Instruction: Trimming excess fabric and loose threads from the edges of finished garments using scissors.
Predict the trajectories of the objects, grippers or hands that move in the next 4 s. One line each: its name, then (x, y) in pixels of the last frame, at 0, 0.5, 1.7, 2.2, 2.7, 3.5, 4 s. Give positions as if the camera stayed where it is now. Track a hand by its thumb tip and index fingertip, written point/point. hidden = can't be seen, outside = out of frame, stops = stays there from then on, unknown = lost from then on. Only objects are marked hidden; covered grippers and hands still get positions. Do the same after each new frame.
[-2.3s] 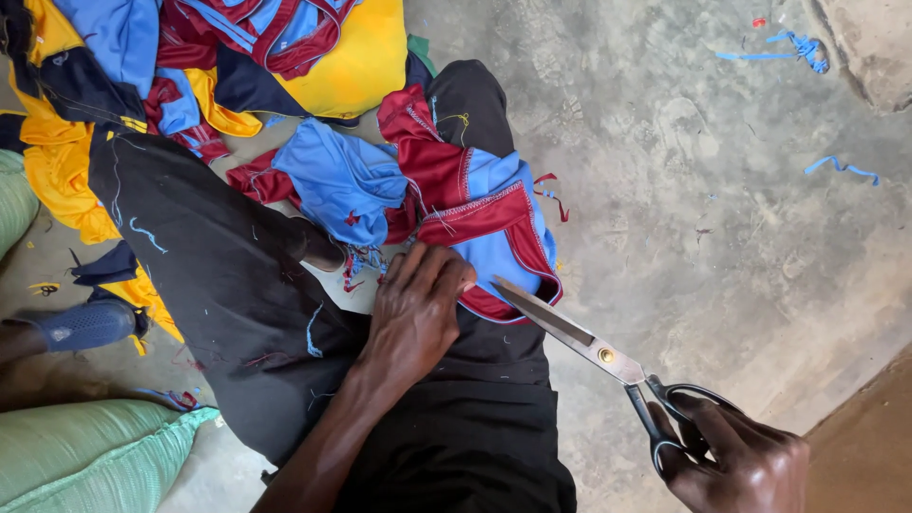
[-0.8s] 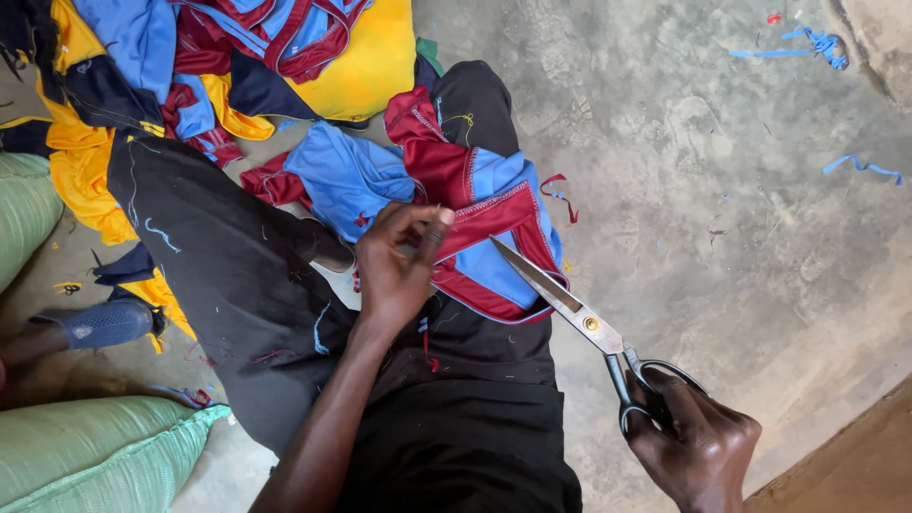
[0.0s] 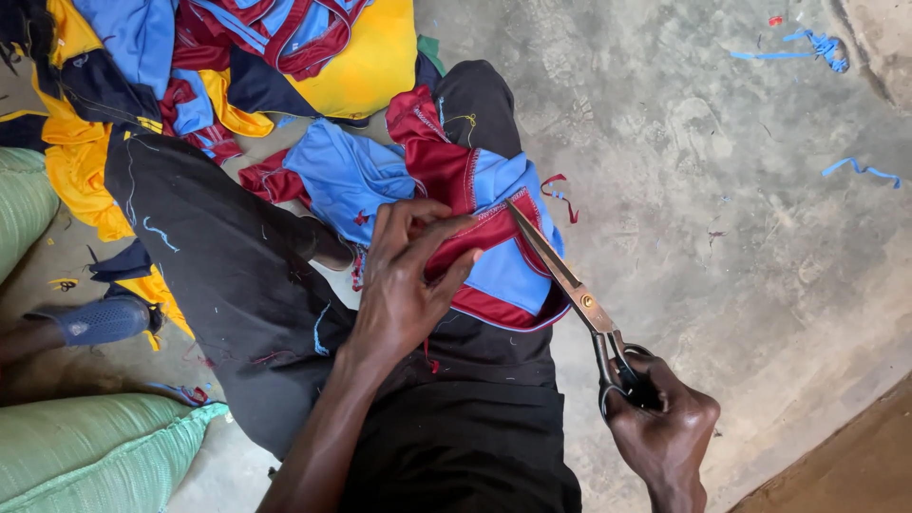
large black-handled tailor's scissors: (590, 308) (583, 315) (620, 280) (750, 356) outside (607, 263) (442, 420)
blue and maroon jersey: (482, 228) (491, 228) (509, 291) (746, 383) (629, 244) (451, 208) (448, 207)
left hand: (476, 250)/(477, 216) (475, 232)/(478, 226) (509, 291)/(505, 247) (665, 341)/(643, 360) (509, 148)/(418, 73) (326, 259)/(323, 240) (284, 229)/(283, 217)
right hand: (624, 383)/(624, 364) (621, 374)/(625, 368) (591, 352)/(605, 330) unknown

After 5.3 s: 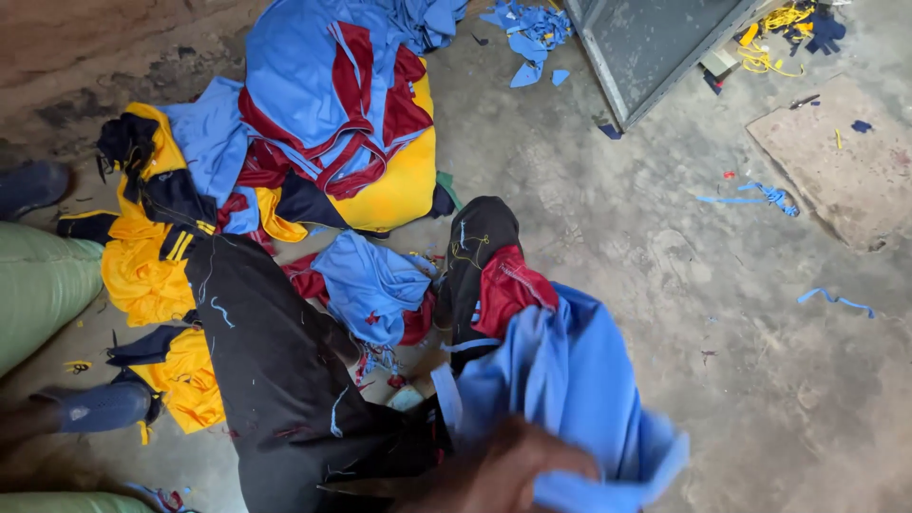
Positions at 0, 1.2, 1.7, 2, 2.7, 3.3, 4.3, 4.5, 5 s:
blue and maroon jersey: (563, 392) (538, 339) (617, 433) (459, 366) (478, 323) (484, 321) (483, 301) (546, 296) (479, 374)
right hand: (582, 410)/(577, 413) (547, 288)/(538, 291) (441, 380)/(436, 377) (457, 420)/(453, 414) (647, 346)/(685, 327) (542, 368)/(536, 342) (719, 316)/(705, 272) (752, 329)/(772, 284) (566, 511)/(570, 475)

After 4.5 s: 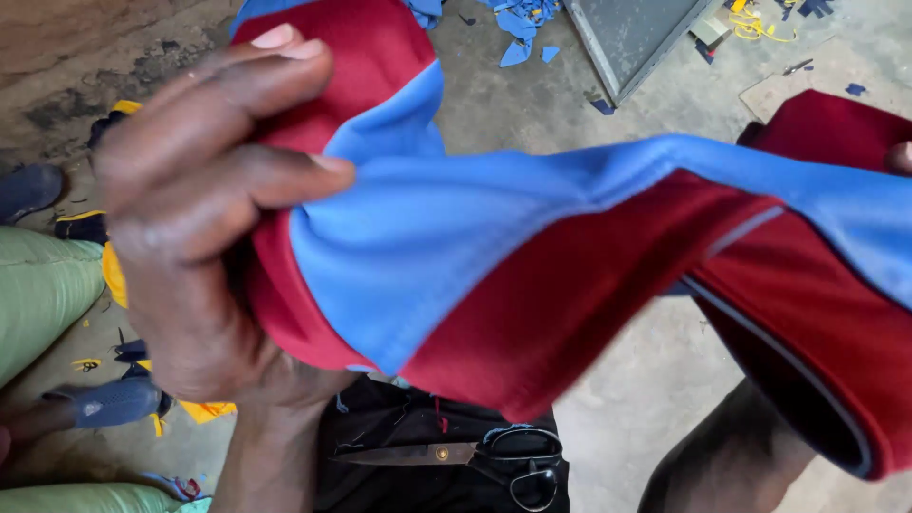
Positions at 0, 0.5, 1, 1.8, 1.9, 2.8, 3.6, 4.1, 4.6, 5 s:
blue and maroon jersey: (542, 256) (482, 344) (472, 277) (383, 285) (359, 254) (343, 72) stops
blue and maroon jersey: (378, 229) (378, 229) (378, 229) (378, 229) (376, 237) (372, 256) (359, 271) (370, 275) (378, 296) (395, 291)
left hand: (307, 215)/(348, 170) (402, 446)/(409, 392) (437, 339)/(422, 257) (350, 270)/(351, 257) (329, 228)/(330, 221) (380, 282)/(378, 276) (403, 295)/(395, 302) (412, 312)/(406, 296) (404, 309)/(396, 310) (402, 277)/(396, 282)
right hand: (736, 274)/(754, 230) (570, 466)/(573, 434) (516, 328)/(536, 264) (396, 239)/(391, 234) (409, 190)/(384, 184) (408, 250)/(406, 238) (402, 208)/(397, 198) (394, 207)/(395, 200) (386, 205)/(391, 198) (391, 197)/(393, 192)

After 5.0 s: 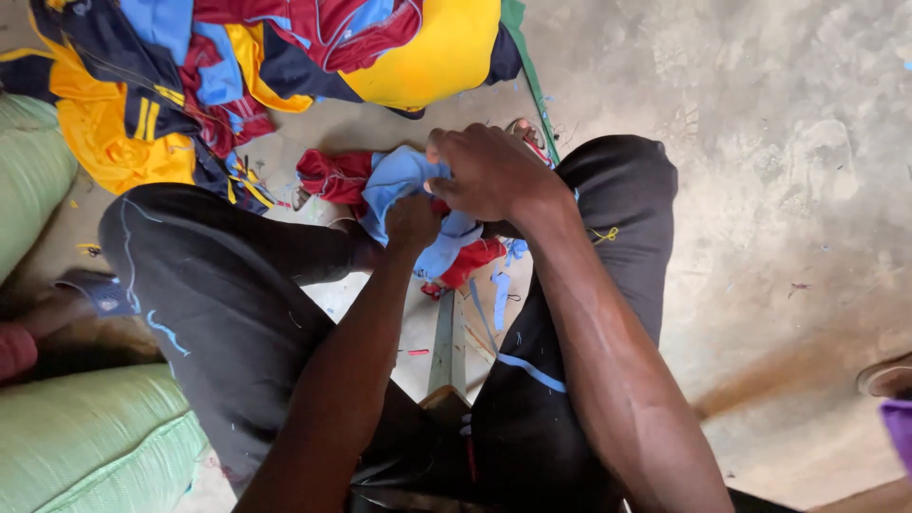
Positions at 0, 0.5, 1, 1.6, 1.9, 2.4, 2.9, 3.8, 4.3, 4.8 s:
large black-handled tailor's scissors: outside outside outside outside outside outside outside (714, 510) (678, 466) (675, 446)
blue and maroon jersey: (425, 221) (433, 233) (479, 463) outside outside (560, 456) (585, 471) outside (579, 482) (584, 463)
left hand: (435, 212)/(427, 213) (393, 174)/(410, 171) outside/(479, 388) outside unknown
right hand: (431, 182)/(434, 157) (456, 175)/(447, 127) outside unknown

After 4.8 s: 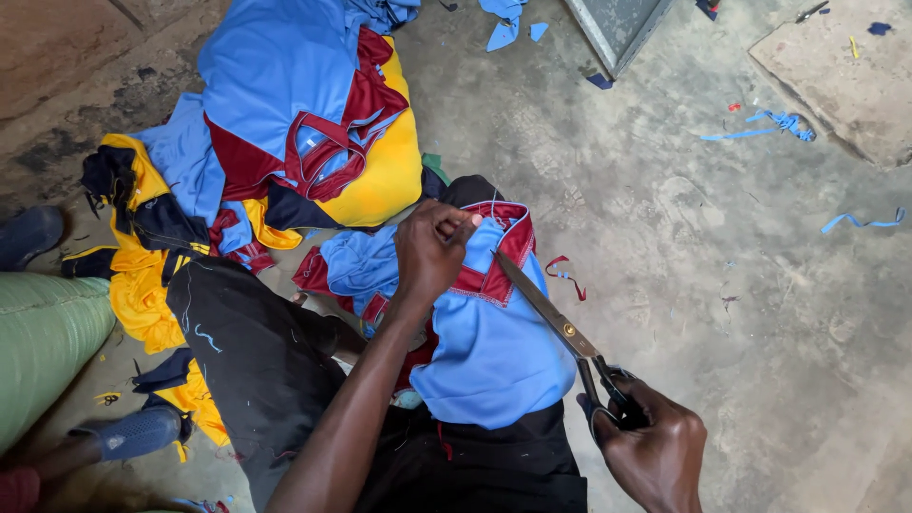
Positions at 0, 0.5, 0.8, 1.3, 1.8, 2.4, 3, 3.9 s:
large black-handled tailor's scissors: (576, 339) (553, 288) (554, 309) (578, 315) (550, 292) (527, 345) (523, 321) (519, 308)
blue and maroon jersey: (487, 328) (485, 327) (482, 326) (489, 329) (481, 328) (490, 327) (479, 320) (471, 319)
left hand: (480, 217)/(471, 227) (473, 216)/(468, 217) (421, 194)/(418, 187) (462, 204)/(476, 209) (467, 220)/(478, 214) (470, 216)/(472, 220) (456, 221)/(459, 225) (457, 229)/(463, 231)
right hand: (590, 402)/(609, 381) (596, 362)/(599, 332) (608, 382)/(599, 356) (610, 392)/(614, 356) (581, 361)/(582, 337) (513, 401)/(551, 432) (508, 365)/(533, 414) (504, 347)/(525, 389)

